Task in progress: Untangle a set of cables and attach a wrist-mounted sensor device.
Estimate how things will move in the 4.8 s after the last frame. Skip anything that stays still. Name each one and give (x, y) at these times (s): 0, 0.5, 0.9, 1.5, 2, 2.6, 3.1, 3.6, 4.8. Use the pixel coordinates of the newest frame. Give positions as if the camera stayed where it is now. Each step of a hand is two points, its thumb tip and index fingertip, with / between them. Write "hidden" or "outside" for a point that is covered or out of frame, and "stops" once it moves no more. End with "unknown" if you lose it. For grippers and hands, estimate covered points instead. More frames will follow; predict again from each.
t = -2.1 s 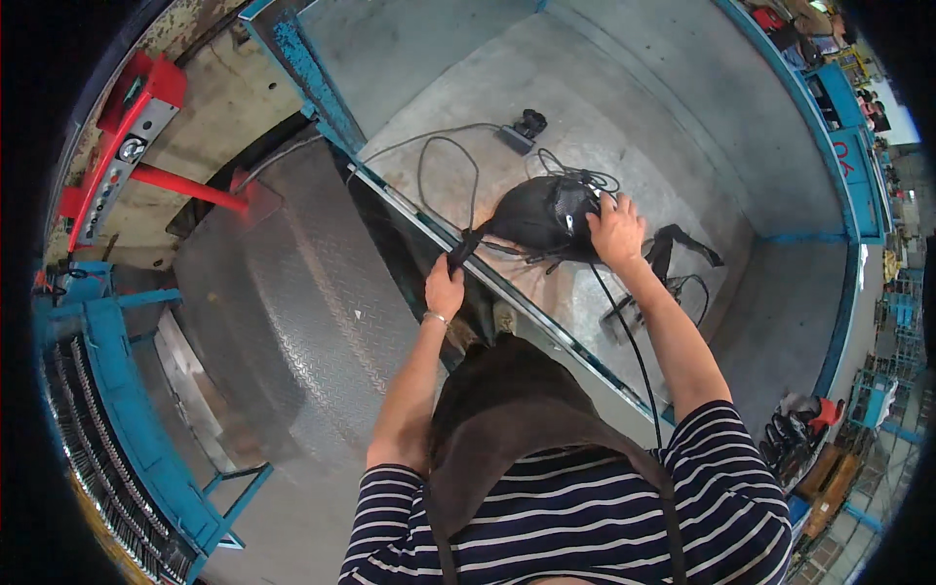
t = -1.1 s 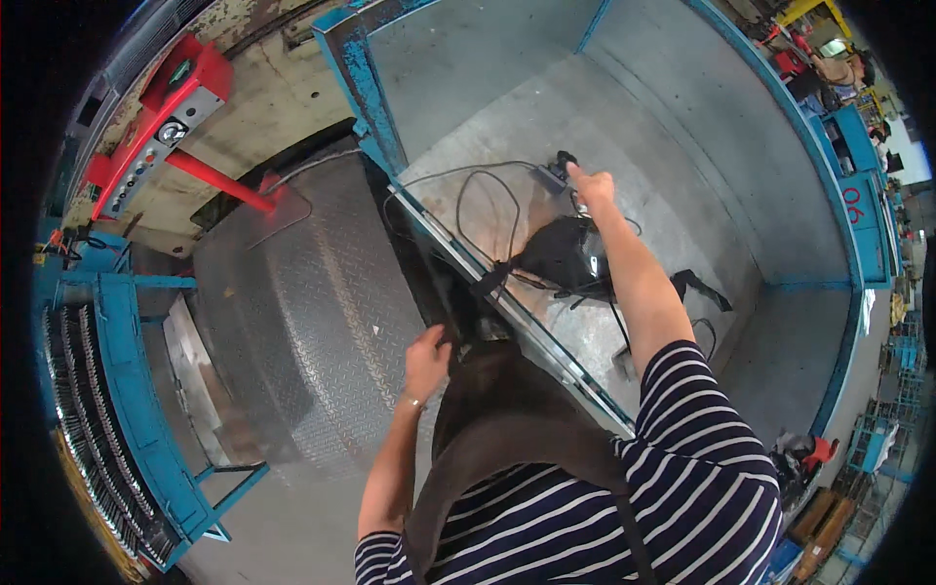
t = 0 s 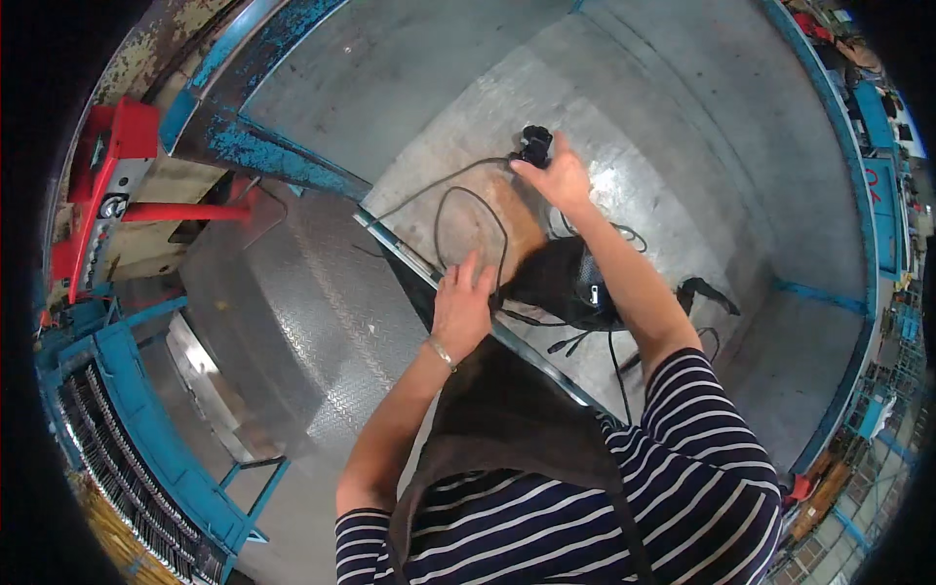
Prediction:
black wrist sensor with strap and cable: (532, 148) (506, 145) outside outside outside (302, 584) (297, 558) (280, 557) (297, 518)
left hand: (477, 300)/(490, 268) (399, 322)/(391, 298) (331, 564)/(276, 518) outside (315, 575)/outside (316, 559)/(287, 559) (326, 528)/(331, 525) (317, 538)/(312, 543) (333, 538)/(339, 535)
right hand: (524, 173)/(553, 139) (528, 166)/(512, 126) (318, 537)/outside outside (333, 581)/outside (318, 544)/(327, 553) (321, 522)/(310, 529) (305, 537)/(290, 531) (336, 504)/(324, 498)

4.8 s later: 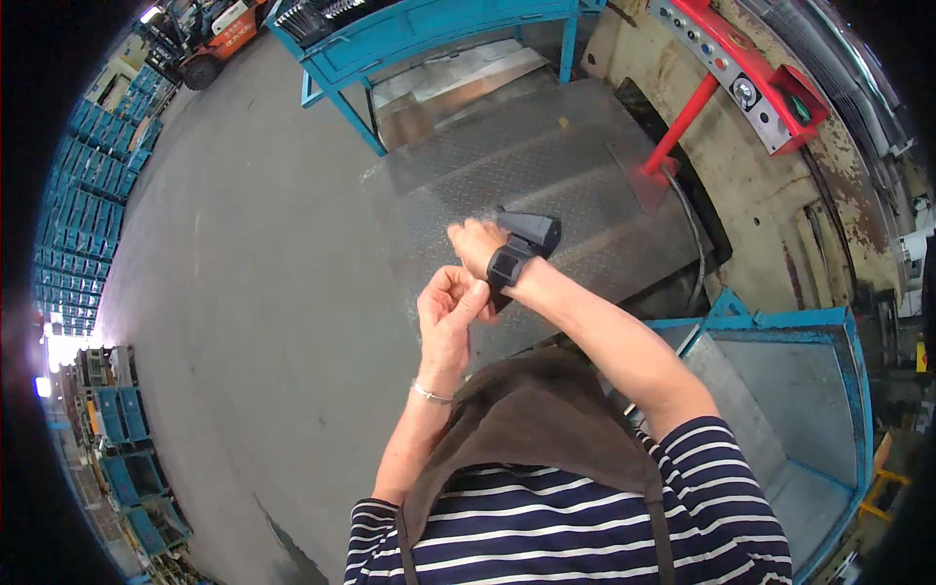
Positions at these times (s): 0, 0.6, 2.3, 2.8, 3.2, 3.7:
black wrist sensor with strap and cable: (522, 246) (541, 263) (512, 332) (495, 307) (481, 268) (487, 297)
left hand: (482, 285)/(479, 290) (478, 318)/(475, 329) (513, 354)/(513, 301) (498, 317)/(479, 277) (488, 300)/(462, 242) (497, 329)/(469, 259)
right hand: (456, 263)/(458, 246) (440, 279)/(440, 254) (541, 364)/(531, 358) (570, 340)/(519, 290) (534, 253)/(516, 262) (540, 257)/(502, 185)

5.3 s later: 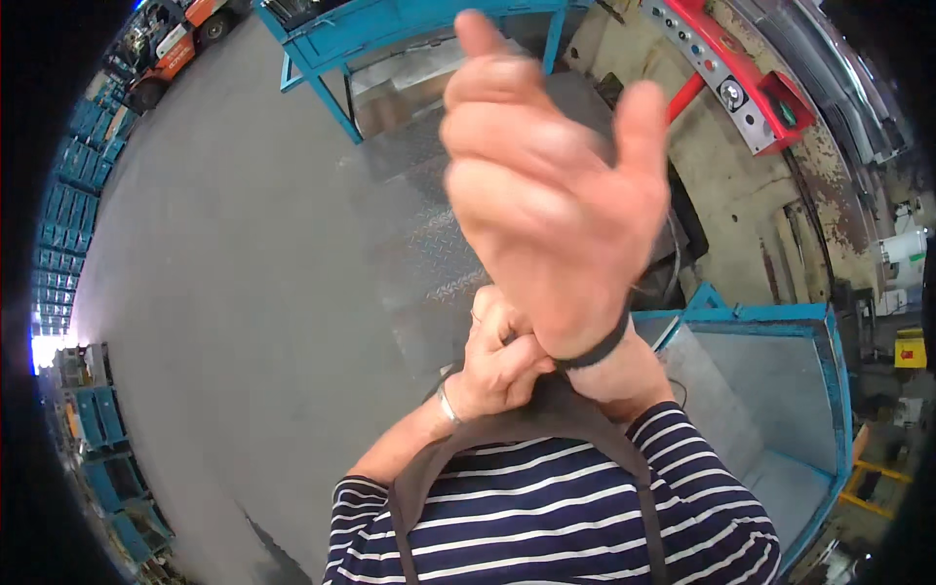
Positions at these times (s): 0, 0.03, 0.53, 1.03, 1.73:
black wrist sensor with strap and cable: (597, 348) (604, 351) (547, 236) (533, 287) (546, 298)
left hand: (552, 354)/(546, 342) (552, 353)/(545, 341) (510, 293)/(491, 298) (491, 232)/(490, 216) (540, 332)/(526, 244)
right hand: (616, 78)/(486, 38) (623, 74)/(490, 32) (401, 173)/(402, 160) (429, 307)/(417, 291) (486, 99)/(441, 106)

